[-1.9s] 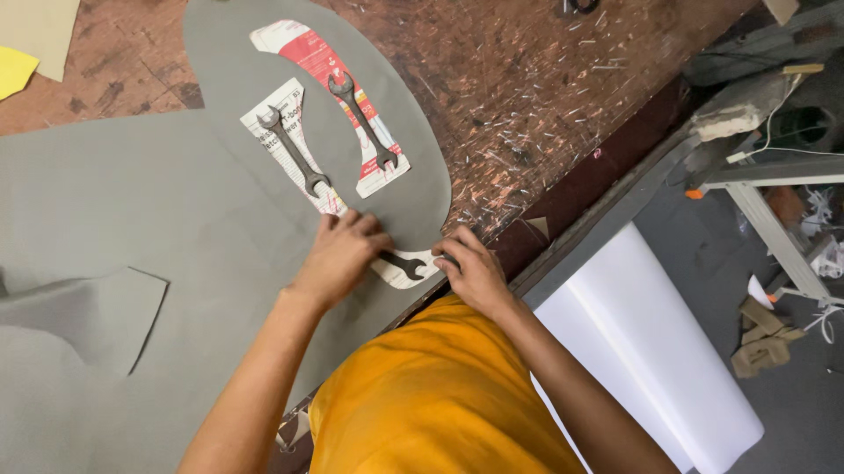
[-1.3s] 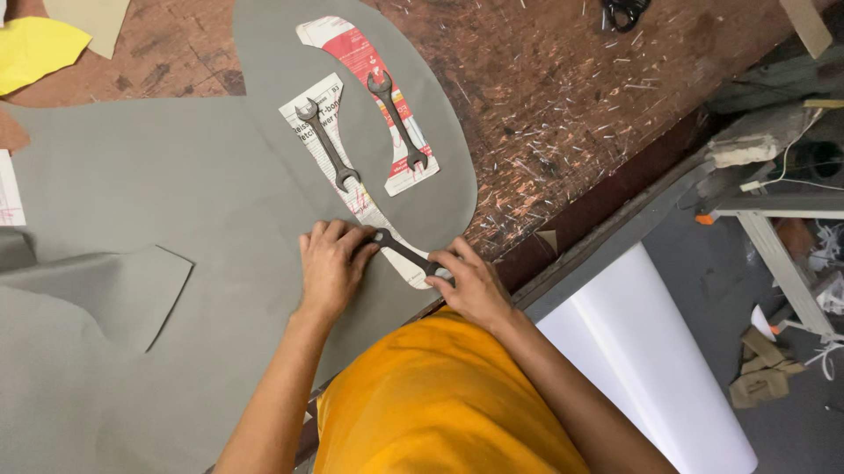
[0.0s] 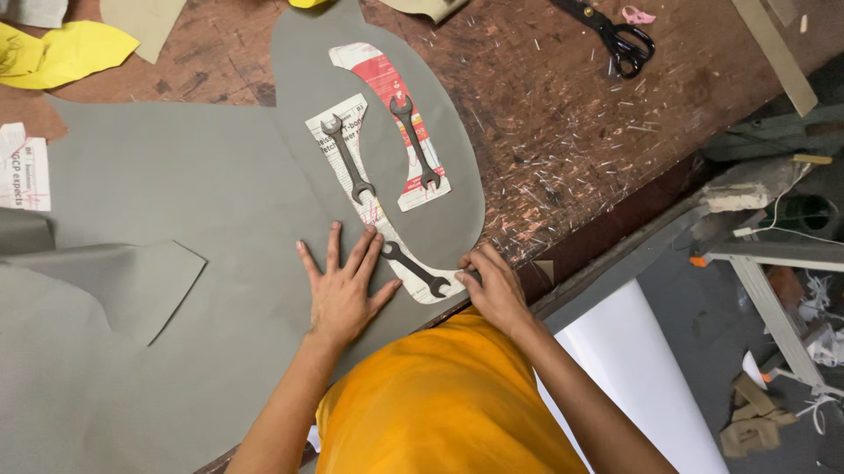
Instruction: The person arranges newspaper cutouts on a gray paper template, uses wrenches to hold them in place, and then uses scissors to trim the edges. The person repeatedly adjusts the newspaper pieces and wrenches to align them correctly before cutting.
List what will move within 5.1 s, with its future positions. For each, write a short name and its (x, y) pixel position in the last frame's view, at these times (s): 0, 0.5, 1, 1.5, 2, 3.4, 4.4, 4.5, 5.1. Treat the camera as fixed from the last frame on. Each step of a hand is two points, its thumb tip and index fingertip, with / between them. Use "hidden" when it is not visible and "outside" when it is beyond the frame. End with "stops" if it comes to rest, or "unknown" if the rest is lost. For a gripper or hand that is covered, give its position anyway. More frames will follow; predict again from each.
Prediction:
short black wrench: (415, 269) (415, 269) (415, 269) (406, 254) (423, 266) stops
curved white newspaper cutout: (22, 171) (22, 171) (22, 171) (22, 171) (23, 166) (312, 252) (319, 271) stops
gray scrap with beige backing: (112, 276) (112, 276) (112, 276) outside outside stops
left hand: (397, 282)/(378, 234) (397, 281)/(377, 234) (354, 269)/(342, 233) outside (74, 183)/outside (314, 291)/(297, 250) (356, 317)/(309, 260) (353, 318)/(309, 257) (327, 296)/(291, 220)
right hand: (460, 275)/(464, 268) (463, 273)/(466, 267) (468, 267)/(468, 252) (412, 249)/(411, 238) (338, 290)/(336, 277) (356, 296)/(352, 271) (366, 321)/(360, 293) (372, 325)/(359, 299) (395, 345)/(379, 322)

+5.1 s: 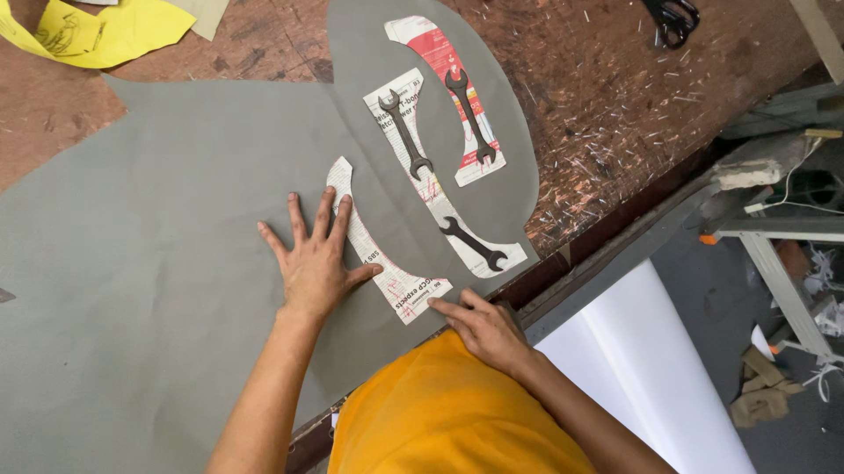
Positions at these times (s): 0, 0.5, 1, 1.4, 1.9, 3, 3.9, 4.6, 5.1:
short black wrench: (473, 244) (473, 244) (473, 244) (472, 241) (467, 227) (553, 131) stops
gray steel wrench: (405, 134) (405, 134) (405, 134) (405, 134) (405, 134) (410, 120) (585, 65) stops
long white newspaper cutout: (431, 191) (431, 191) (431, 191) (431, 191) (431, 191) (421, 195) (171, 40) stops
curved white newspaper cutout: (369, 253) (366, 249) (365, 248) (368, 249) (354, 240) (257, 188) (257, 181) (417, 197) (422, 191)
left hand: (381, 276)/(344, 201) (374, 271)/(342, 185) (368, 260)/(341, 173) (351, 234)/(328, 197) (345, 241)/(340, 231) (438, 223)/(403, 167) (286, 187)/(237, 168) (406, 210)/(370, 177) (402, 156)/(396, 123)
right hand: (450, 322)/(433, 300) (448, 312)/(430, 285) (452, 303)/(444, 279) (483, 258)/(485, 235) (475, 237)/(481, 229) (418, 135)/(414, 125) (583, 82)/(595, 59) (455, 244)/(433, 219) (468, 257)/(449, 238)

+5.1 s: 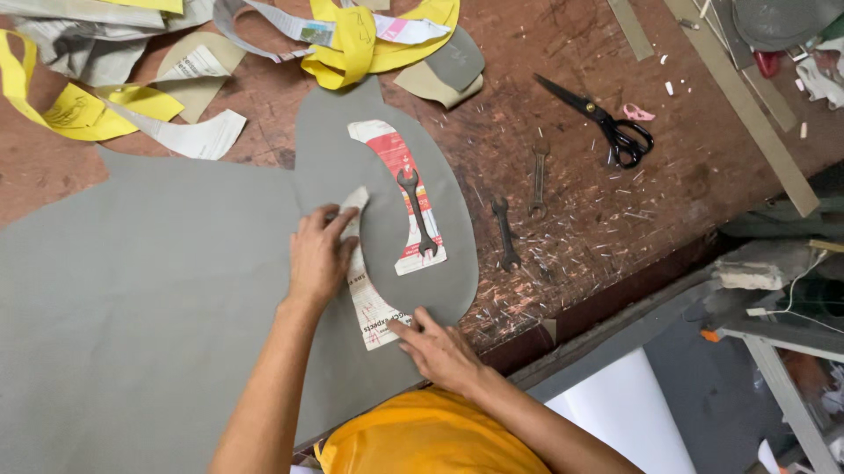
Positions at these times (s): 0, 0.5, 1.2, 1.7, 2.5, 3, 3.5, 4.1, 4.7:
dark open-ended wrench: (417, 213) (417, 213) (417, 213) (417, 213) (417, 213) (417, 214) (420, 219) (435, 234) (435, 235)
red and white newspaper cutout: (410, 190) (410, 190) (410, 190) (410, 190) (410, 190) (410, 190) (412, 195) (425, 209) (427, 210)
curved white newspaper cutout: (360, 283) (370, 276) (376, 272) (378, 275) (378, 275) (385, 274) (385, 274) (385, 274) (382, 267)
left hand: (352, 244)/(352, 214) (385, 296)/(360, 229) (393, 299)/(364, 228) (395, 303)/(365, 230) (393, 293)/(368, 232) (402, 266)/(404, 241) (414, 253)/(401, 170) (430, 273)/(419, 189) (371, 252)/(361, 211)
right hand: (405, 347)/(389, 326) (440, 318)/(430, 295) (463, 306)/(457, 286) (437, 323)/(453, 303) (461, 262)/(464, 244) (440, 266)/(449, 240) (446, 262)/(455, 234) (461, 280)/(475, 247) (453, 292)/(457, 275)

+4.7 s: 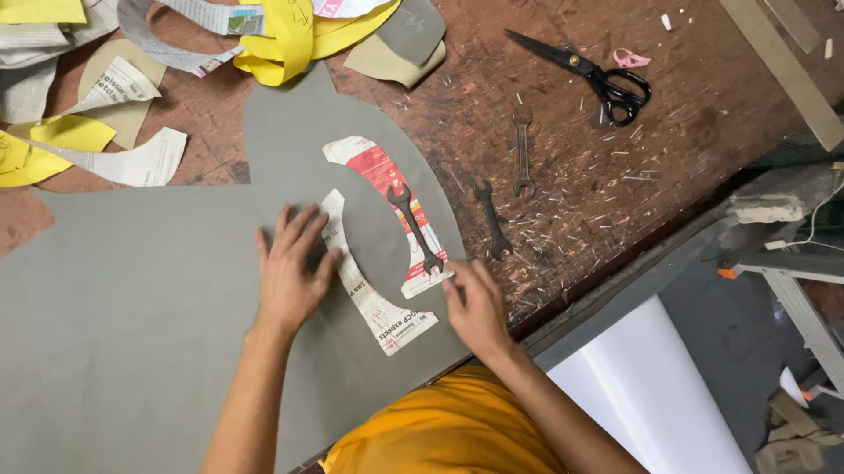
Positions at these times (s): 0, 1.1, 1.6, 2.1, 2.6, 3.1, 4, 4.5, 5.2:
curved white newspaper cutout: (353, 282) (372, 305) (374, 304) stops
left hand: (348, 256)/(330, 213) (387, 327)/(354, 247) (391, 327)/(356, 243) (388, 320)/(361, 264) (394, 325)/(376, 278) (398, 354)/(377, 282) (409, 358)/(376, 280) (408, 340)/(375, 276) (400, 354)/(367, 264)
right hand: (444, 283)/(446, 264) (444, 345)/(439, 323) (448, 332)/(444, 314) (448, 343)/(429, 328) (450, 342)/(429, 330) (453, 332)/(434, 317) (447, 335)/(454, 325) (447, 348)/(449, 331) (450, 341)/(458, 332)

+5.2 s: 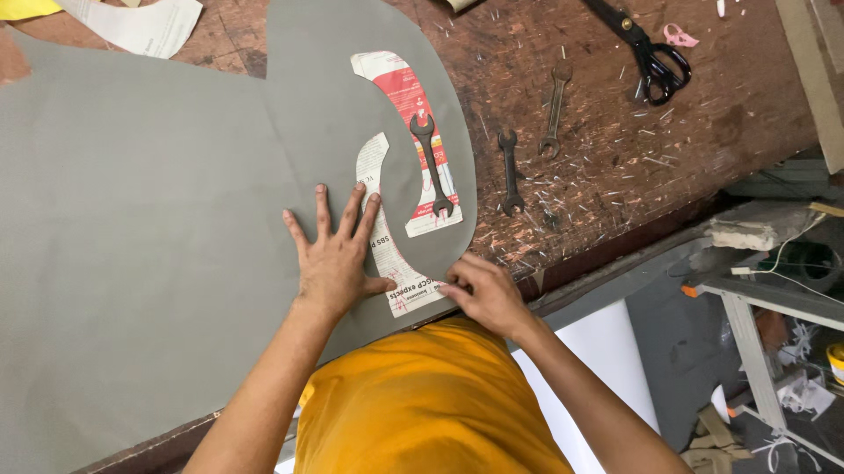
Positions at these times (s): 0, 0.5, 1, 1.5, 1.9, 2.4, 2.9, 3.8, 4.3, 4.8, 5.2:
short black wrench: (510, 172) (510, 172) (505, 179) (391, 266) (393, 269) (383, 271) stops
curved white newspaper cutout: (381, 237) (382, 236) (383, 234) (383, 230) (380, 230) (378, 230) (365, 230) stops
black tailor scissors: (638, 41) (638, 41) (638, 41) (638, 41) (638, 41) (638, 41) (638, 41) (638, 41) (624, 29) (617, 29) (618, 23)
left hand: (391, 294)/(374, 195) (393, 294)/(374, 194) (392, 291)/(375, 192) (392, 291)/(376, 193) (385, 288)/(369, 192) (378, 279)/(362, 184) (373, 271)/(357, 184) (437, 314)/(448, 293) (375, 274)/(342, 272) (365, 283)/(348, 279) (381, 351)/(372, 345)
right hand: (443, 290)/(452, 283) (456, 260)/(462, 255) (507, 189)/(518, 184) (404, 278)/(405, 265) (401, 284)/(404, 270) (472, 245)/(474, 239) (545, 177)/(530, 149) (581, 199)/(590, 179) (635, 63)/(641, 12) (641, 71)/(646, 42) (641, 64)/(639, 44)

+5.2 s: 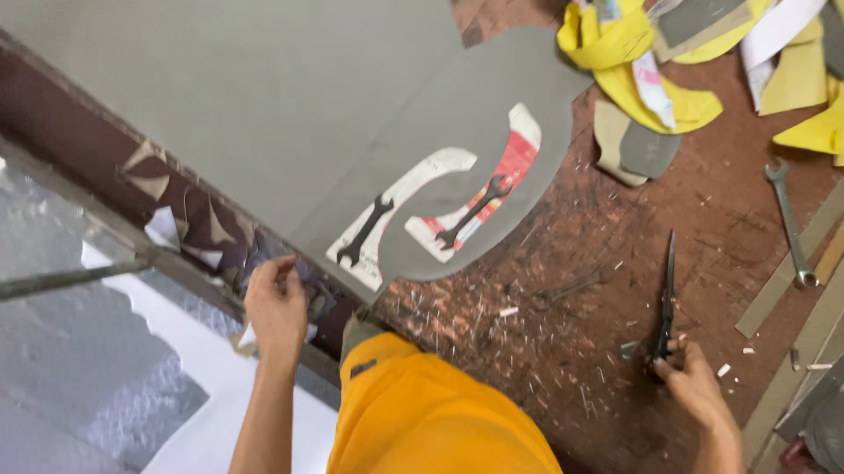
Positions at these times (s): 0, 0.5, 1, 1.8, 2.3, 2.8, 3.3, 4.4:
black tailor scissors: (666, 313) (585, 339) (509, 343) (497, 336) (495, 330) (486, 324) (474, 311) (463, 300)
left hand: (295, 274)/(295, 263) (346, 235)/(345, 217) (434, 316)/(436, 308) (432, 293)/(438, 295) stops
right hand: (649, 353)/(661, 342) (609, 379)/(586, 367) (551, 389)/(538, 370) (536, 385)/(526, 362) (533, 380)/(522, 360) (521, 371)/(510, 354) (507, 357)/(496, 344) (498, 349)/(490, 333)

